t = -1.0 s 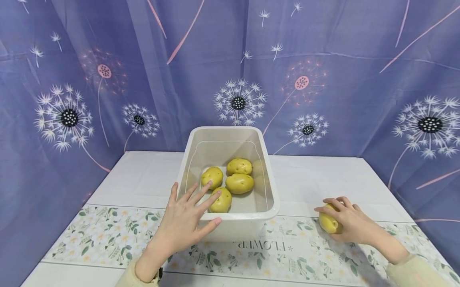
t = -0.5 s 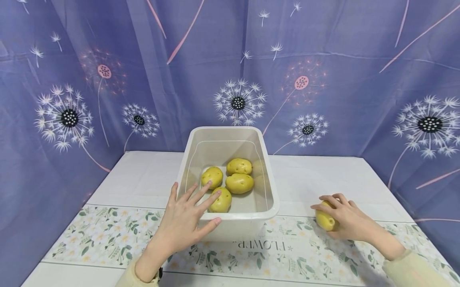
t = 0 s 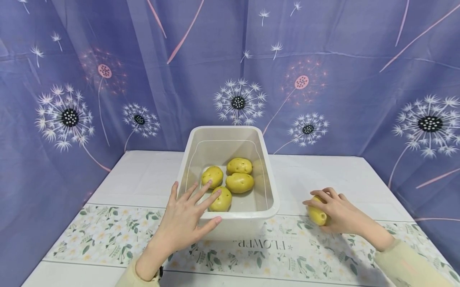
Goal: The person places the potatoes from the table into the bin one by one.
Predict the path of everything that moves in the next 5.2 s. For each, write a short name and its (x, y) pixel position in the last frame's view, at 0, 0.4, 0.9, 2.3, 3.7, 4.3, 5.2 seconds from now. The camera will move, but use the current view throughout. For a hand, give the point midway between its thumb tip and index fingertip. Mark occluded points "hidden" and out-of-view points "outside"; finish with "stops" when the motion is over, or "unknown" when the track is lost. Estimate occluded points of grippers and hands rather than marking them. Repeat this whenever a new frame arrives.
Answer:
yellow potato: (318, 211) (313, 207) (309, 200) (299, 180) (288, 169) (283, 164) (279, 156)
right hand: (313, 215) (309, 212) (304, 206) (295, 185) (285, 174) (279, 170) (275, 162)

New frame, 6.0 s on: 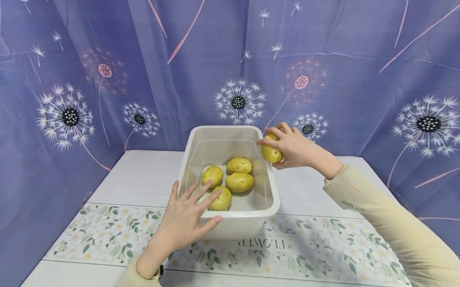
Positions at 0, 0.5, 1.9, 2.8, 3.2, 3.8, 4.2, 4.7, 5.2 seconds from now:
yellow potato: (272, 149) (266, 147) (242, 137) (228, 136) (224, 134) (221, 134) (222, 133) (221, 132) (217, 161)
right hand: (269, 155) (262, 152) (238, 143) (225, 142) (221, 141) stops

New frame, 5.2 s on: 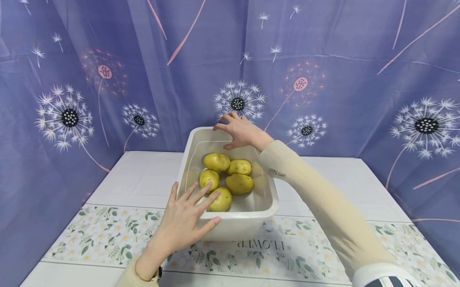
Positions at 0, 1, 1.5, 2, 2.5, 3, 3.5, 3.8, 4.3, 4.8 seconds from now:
right hand: (221, 140) (230, 144) (232, 147) (238, 151) (249, 154) (257, 163) (265, 169) (268, 171) (275, 174) (282, 180)

